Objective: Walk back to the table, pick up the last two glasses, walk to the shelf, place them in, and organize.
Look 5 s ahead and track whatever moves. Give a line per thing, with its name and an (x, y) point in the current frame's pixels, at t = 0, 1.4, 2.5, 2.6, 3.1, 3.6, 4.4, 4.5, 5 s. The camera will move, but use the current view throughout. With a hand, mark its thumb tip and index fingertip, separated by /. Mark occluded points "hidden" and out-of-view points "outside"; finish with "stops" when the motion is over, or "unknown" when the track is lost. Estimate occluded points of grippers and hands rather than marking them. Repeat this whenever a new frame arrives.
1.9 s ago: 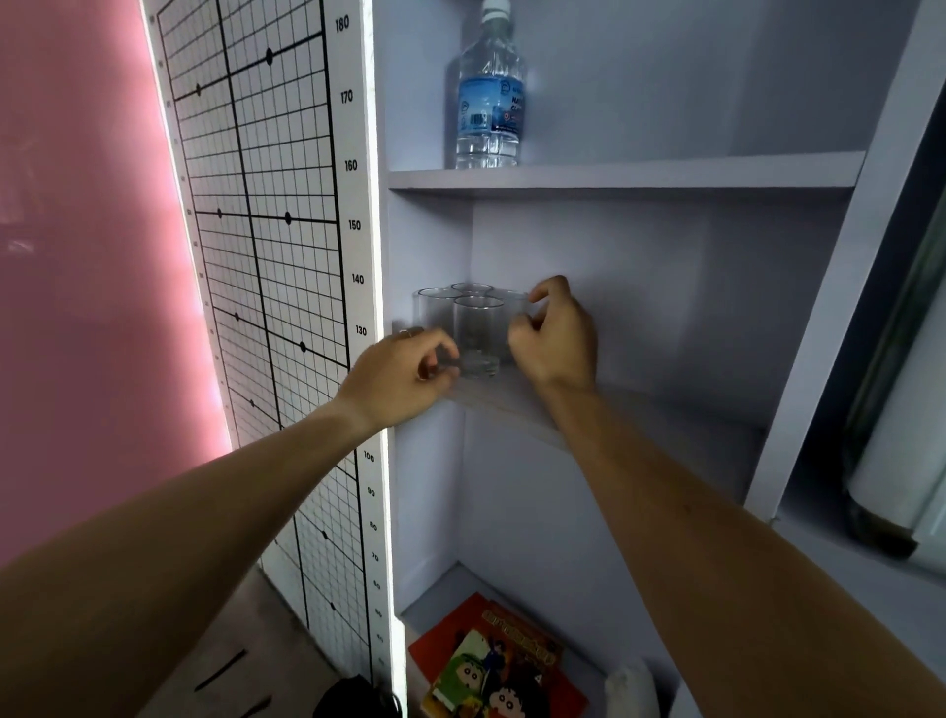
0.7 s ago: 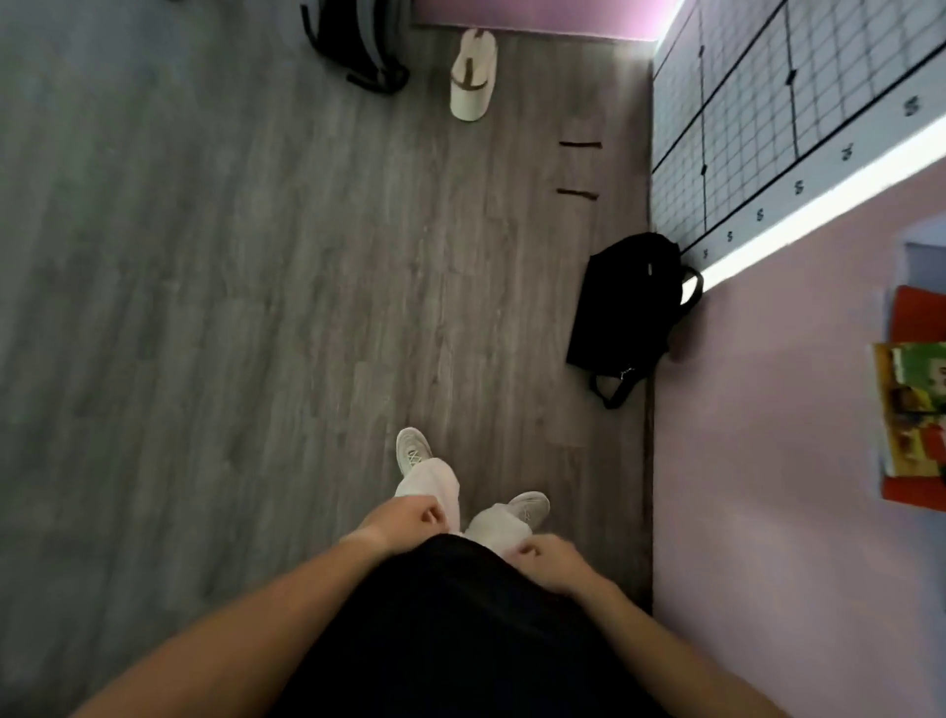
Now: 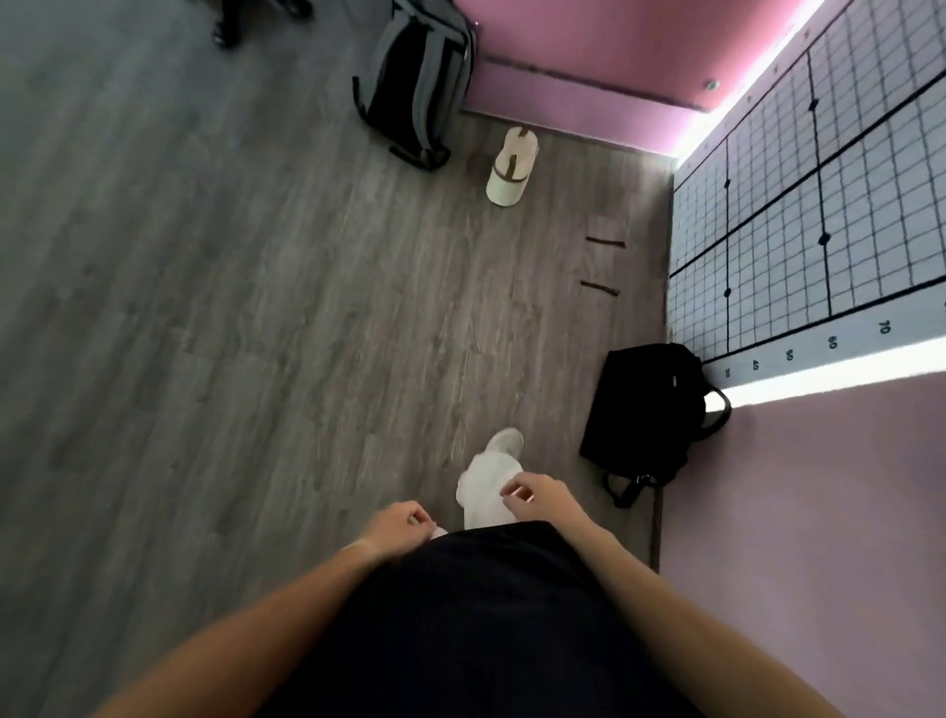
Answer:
left hand: (430, 519)/(428, 526) (349, 107)/(354, 118) outside outside outside outside outside outside outside
right hand: (511, 496)/(503, 499) (441, 88)/(442, 101) outside outside outside outside outside outside outside

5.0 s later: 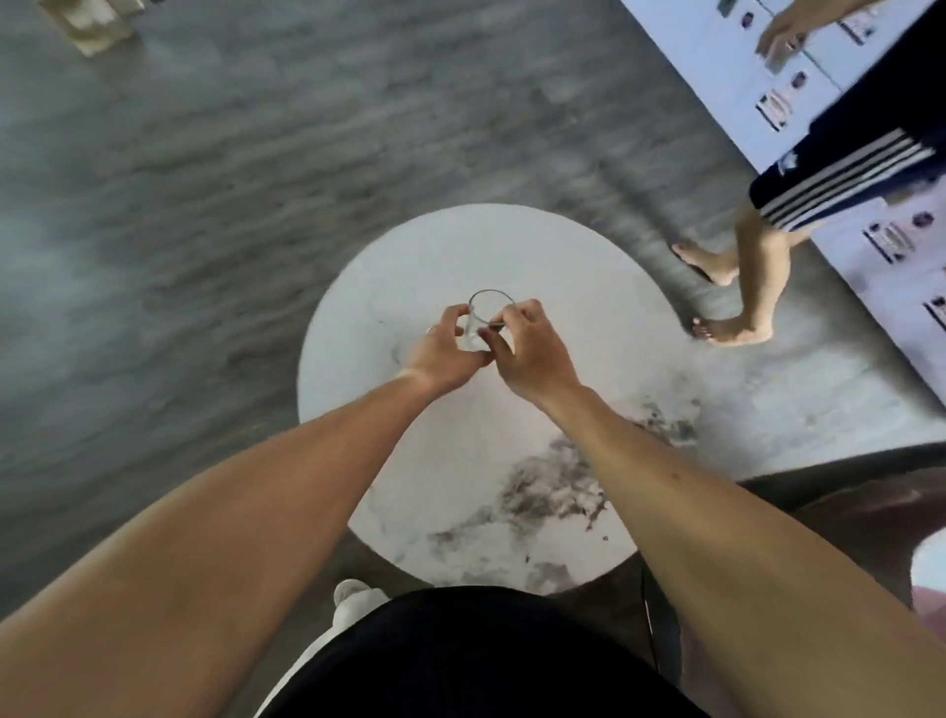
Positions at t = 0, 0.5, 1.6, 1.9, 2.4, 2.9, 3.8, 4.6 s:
clear drinking glass: (489, 318) outside hidden hidden hidden hidden hidden hidden
left hand: (479, 350)/(460, 309) outside unknown
right hand: (474, 328)/(484, 327) outside unknown

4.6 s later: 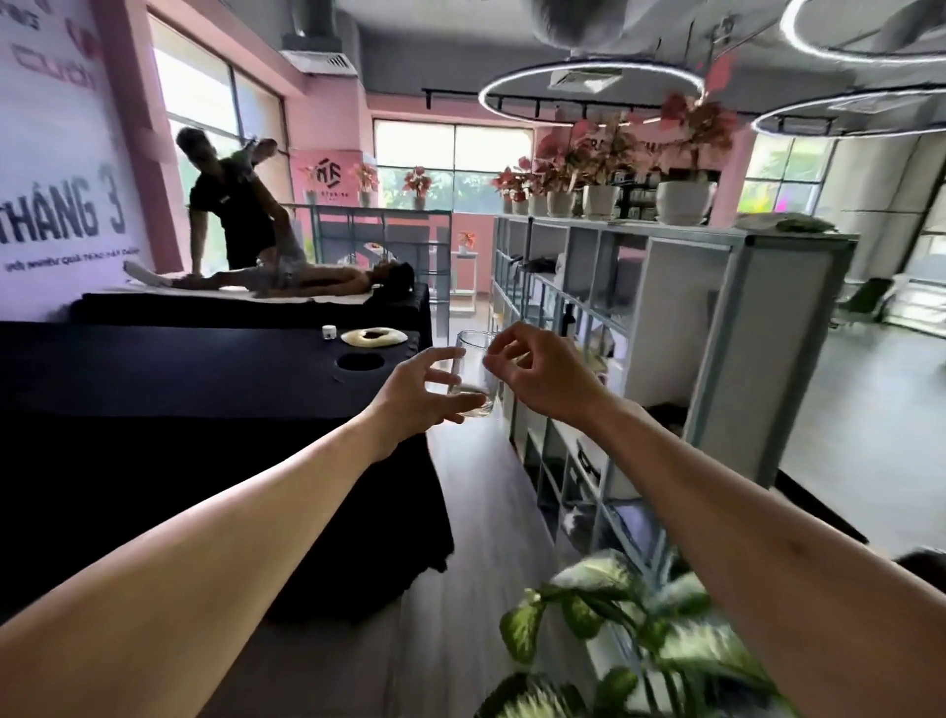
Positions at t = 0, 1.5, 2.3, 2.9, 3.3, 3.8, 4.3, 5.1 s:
clear drinking glass: (475, 373) outside outside outside hidden hidden hidden hidden
left hand: (479, 395)/(458, 351) outside outside outside unknown
right hand: (477, 355)/(481, 352) outside outside outside unknown

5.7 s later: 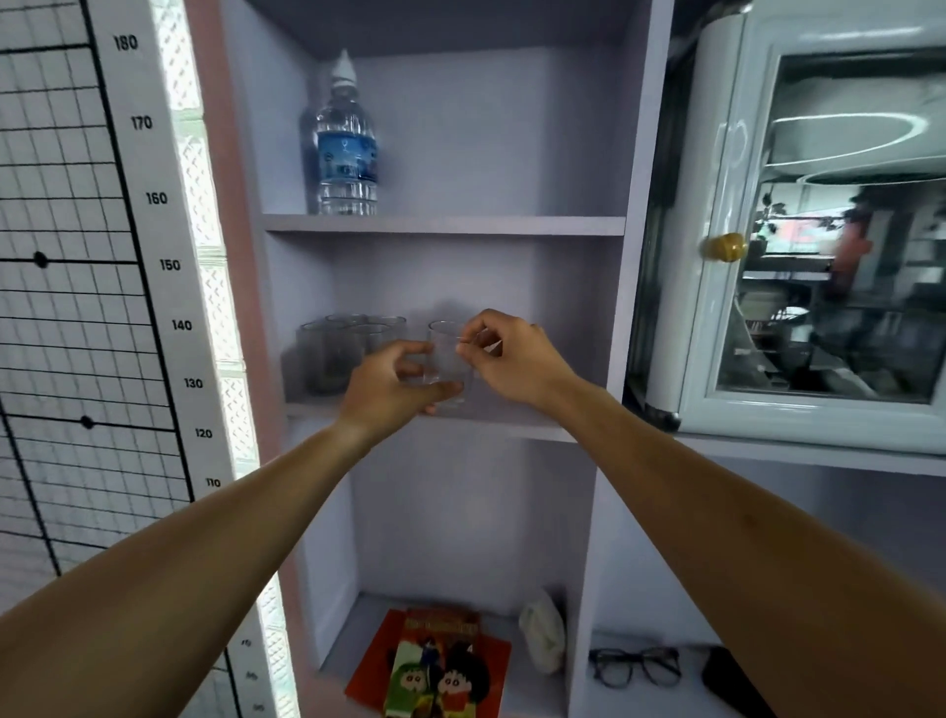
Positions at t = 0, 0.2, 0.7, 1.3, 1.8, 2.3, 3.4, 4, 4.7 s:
clear drinking glass: (449, 363) (447, 366) (433, 358) (424, 346) (415, 344) (405, 341) stops
clear drinking glass: (375, 354) (375, 354) (375, 354) (375, 354) (375, 361) (430, 365) (463, 352) stops
clear drinking glass: (324, 358) (324, 358) (324, 358) (324, 358) (324, 358) (324, 358) (324, 358) (330, 351) (445, 357)
left hand: (462, 386)/(434, 349) (458, 384)/(428, 353) (438, 375)/(411, 374) (432, 389)/(431, 361) (374, 378)/(353, 386) (433, 377)/(414, 378) (468, 392)/(469, 360) (342, 388)/(323, 399) (448, 386)/(425, 376)
right hand: (460, 346)/(462, 346) (451, 347)/(455, 345) (433, 341)/(440, 327) (455, 354)/(438, 340) (387, 335)/(383, 331) (445, 338)/(445, 344) (495, 364)/(478, 332) (365, 338)/(342, 326) (464, 345)/(458, 349)

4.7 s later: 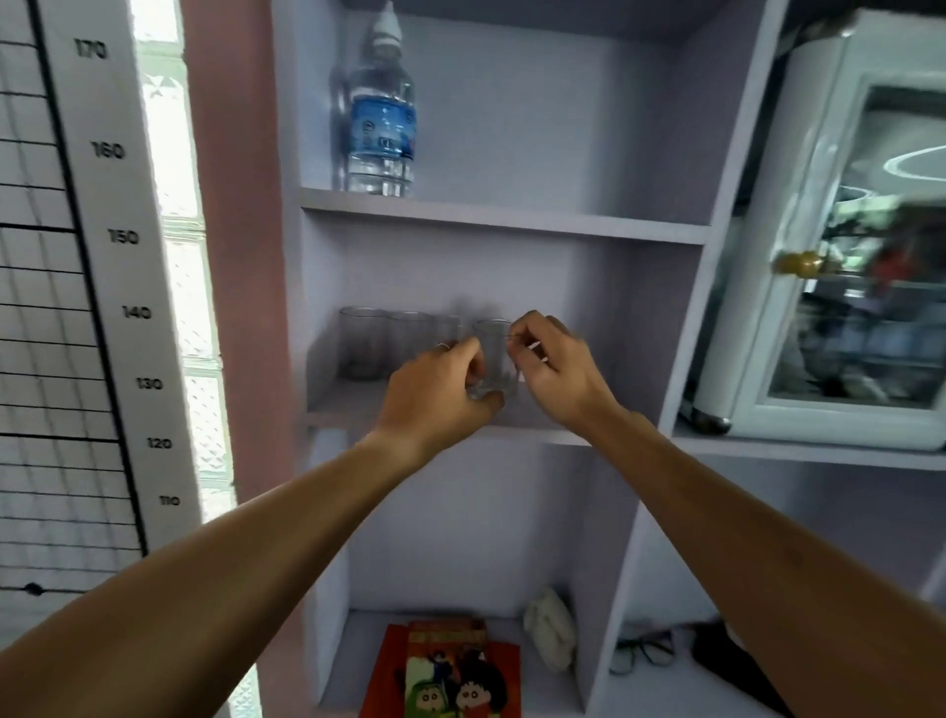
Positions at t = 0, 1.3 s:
clear drinking glass: (494, 361) (547, 357)
left hand: (505, 393)/(480, 382) (516, 371)/(503, 351)
right hand: (521, 349)/(516, 353) (560, 349)/(566, 321)

